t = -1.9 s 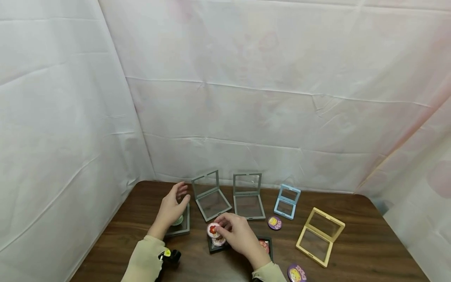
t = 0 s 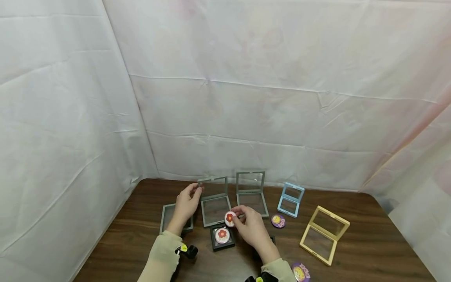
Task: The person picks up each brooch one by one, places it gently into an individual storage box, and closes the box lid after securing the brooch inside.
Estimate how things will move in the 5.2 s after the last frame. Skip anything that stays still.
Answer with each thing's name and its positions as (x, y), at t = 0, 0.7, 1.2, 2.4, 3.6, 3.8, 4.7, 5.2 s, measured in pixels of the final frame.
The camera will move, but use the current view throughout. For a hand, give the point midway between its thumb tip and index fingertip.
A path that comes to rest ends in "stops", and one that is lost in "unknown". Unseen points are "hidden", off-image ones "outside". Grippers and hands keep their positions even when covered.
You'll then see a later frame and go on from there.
white brooch with red flower: (230, 219) (226, 210) (224, 207) (221, 208) stops
right hand: (230, 217) (227, 207) (224, 204) (221, 210) (218, 211) (218, 212) (227, 201) (227, 191)

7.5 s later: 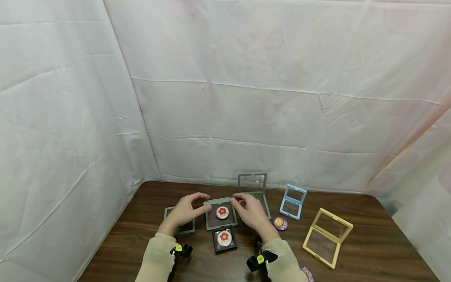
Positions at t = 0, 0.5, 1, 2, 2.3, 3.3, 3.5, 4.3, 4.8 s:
right hand: (230, 199) (230, 201) (230, 208) (231, 215) stops

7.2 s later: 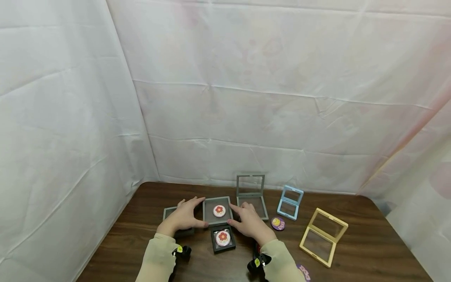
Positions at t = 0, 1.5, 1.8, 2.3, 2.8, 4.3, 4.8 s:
left hand: (205, 212) (205, 213) (205, 210) (206, 207) (208, 201) (236, 182) (239, 183)
right hand: (227, 215) (228, 216) (228, 216) (229, 216) (233, 217) (277, 219) (277, 222)

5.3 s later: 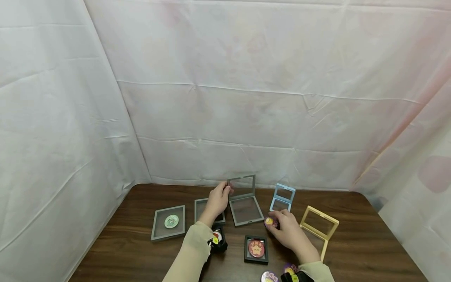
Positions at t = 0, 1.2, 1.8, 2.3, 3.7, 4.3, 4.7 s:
purple and yellow brooch: (271, 222) (272, 222) (271, 221) (271, 221) (271, 216) (269, 215) (267, 213)

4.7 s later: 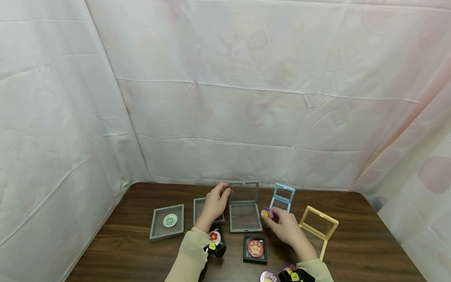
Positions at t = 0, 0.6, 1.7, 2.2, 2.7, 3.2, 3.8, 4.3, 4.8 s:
purple and yellow brooch: (266, 213) (262, 213) (256, 217) (255, 218) (252, 219) stops
right hand: (264, 219) (261, 221) (256, 218) (255, 221) (252, 221) (251, 221) (251, 221) (263, 211) (266, 199)

